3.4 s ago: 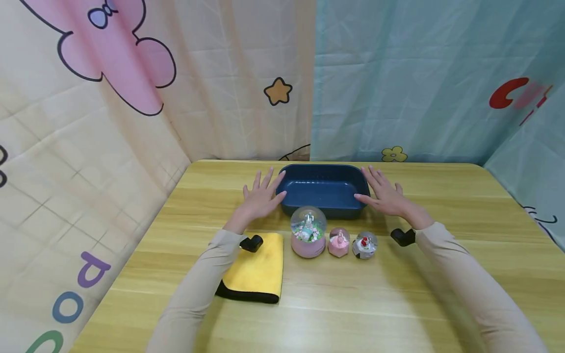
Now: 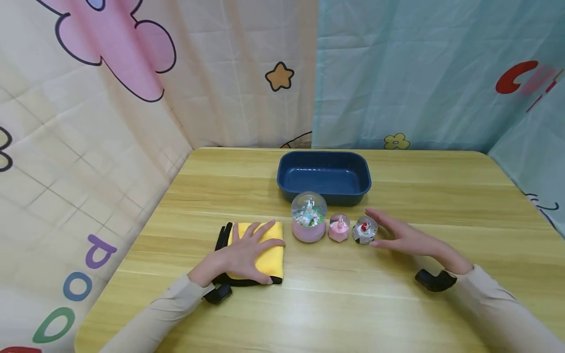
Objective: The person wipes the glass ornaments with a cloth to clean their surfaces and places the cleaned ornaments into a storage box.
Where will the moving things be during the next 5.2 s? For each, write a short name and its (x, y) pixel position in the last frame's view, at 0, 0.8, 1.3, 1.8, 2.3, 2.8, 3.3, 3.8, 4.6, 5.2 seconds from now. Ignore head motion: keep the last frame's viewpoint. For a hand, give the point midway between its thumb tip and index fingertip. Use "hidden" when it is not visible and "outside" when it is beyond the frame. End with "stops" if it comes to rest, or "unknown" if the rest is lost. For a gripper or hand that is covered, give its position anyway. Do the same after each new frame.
yellow cloth with black trim: (253, 253) (252, 251) (246, 248) (234, 244) (258, 251) (277, 228) (272, 216) (285, 197) (294, 199) (292, 198)
small snow globe with white base and red figure: (365, 230) (362, 230) (367, 233) (353, 243) (317, 247) (306, 238) (294, 225) (304, 201) (306, 204) (307, 207)
left hand: (276, 264) (275, 260) (263, 244) (236, 230) (243, 227) (268, 215) (260, 199) (275, 180) (301, 195) (292, 188)
right hand: (368, 227) (358, 230) (363, 234) (347, 246) (308, 251) (301, 239) (299, 231) (306, 203) (307, 202) (304, 207)

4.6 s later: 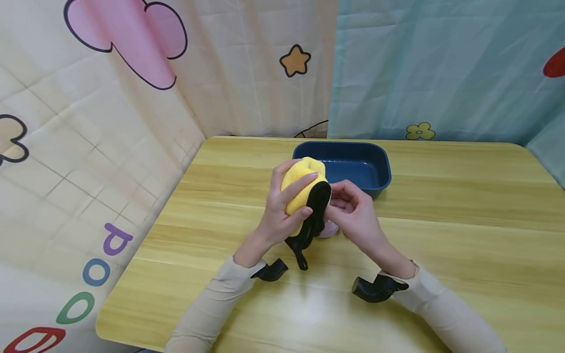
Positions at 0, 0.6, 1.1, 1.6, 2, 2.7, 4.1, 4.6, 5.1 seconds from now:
small snow globe with white base and red figure: (319, 202) (320, 205) (326, 200) (330, 198) (329, 197) (326, 193) (325, 204) (327, 200) (328, 196)
left hand: (313, 193) (304, 186) (307, 182) (318, 195) (316, 199) (312, 194) (312, 196) (316, 194) (315, 206)
right hand: (320, 199) (317, 206) (322, 201) (328, 198) (326, 196) (326, 193) (326, 209) (327, 202) (327, 197)

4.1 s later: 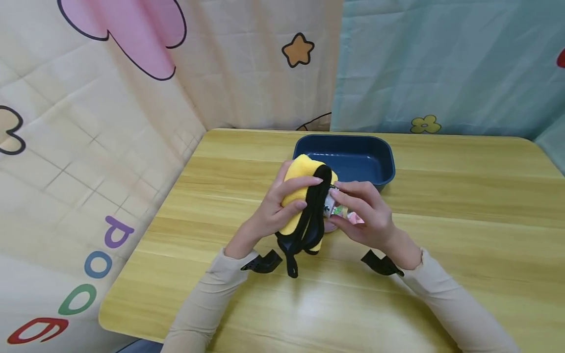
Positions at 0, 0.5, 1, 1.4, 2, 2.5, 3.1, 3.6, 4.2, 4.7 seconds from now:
left hand: (314, 193) (318, 191) (317, 203) (316, 205) (315, 206) (316, 211) (313, 204) (314, 201) (313, 204) (318, 212)
right hand: (329, 207) (329, 200) (329, 194) (328, 193) (327, 196) (329, 202) stops

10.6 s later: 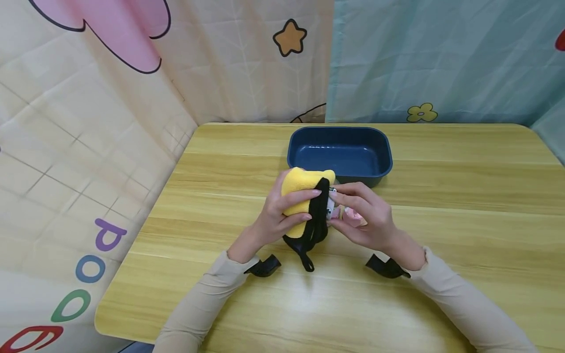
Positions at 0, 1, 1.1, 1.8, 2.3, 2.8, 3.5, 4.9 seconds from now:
right hand: (327, 208) (330, 198) (330, 196) (337, 185) (334, 191) (328, 191) (331, 196) (323, 211)

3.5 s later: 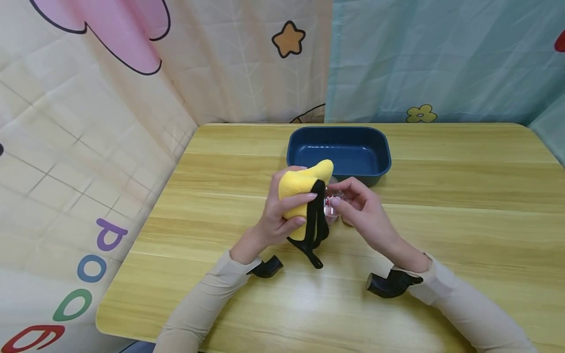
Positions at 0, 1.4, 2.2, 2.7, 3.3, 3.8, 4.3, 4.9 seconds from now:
left hand: (310, 209) (306, 198) (305, 197) (305, 201) (311, 209) (306, 201) (305, 205) (304, 198)
right hand: (329, 196) (320, 210) (320, 210) (320, 207) (322, 200) (320, 206) (321, 210) (320, 213)

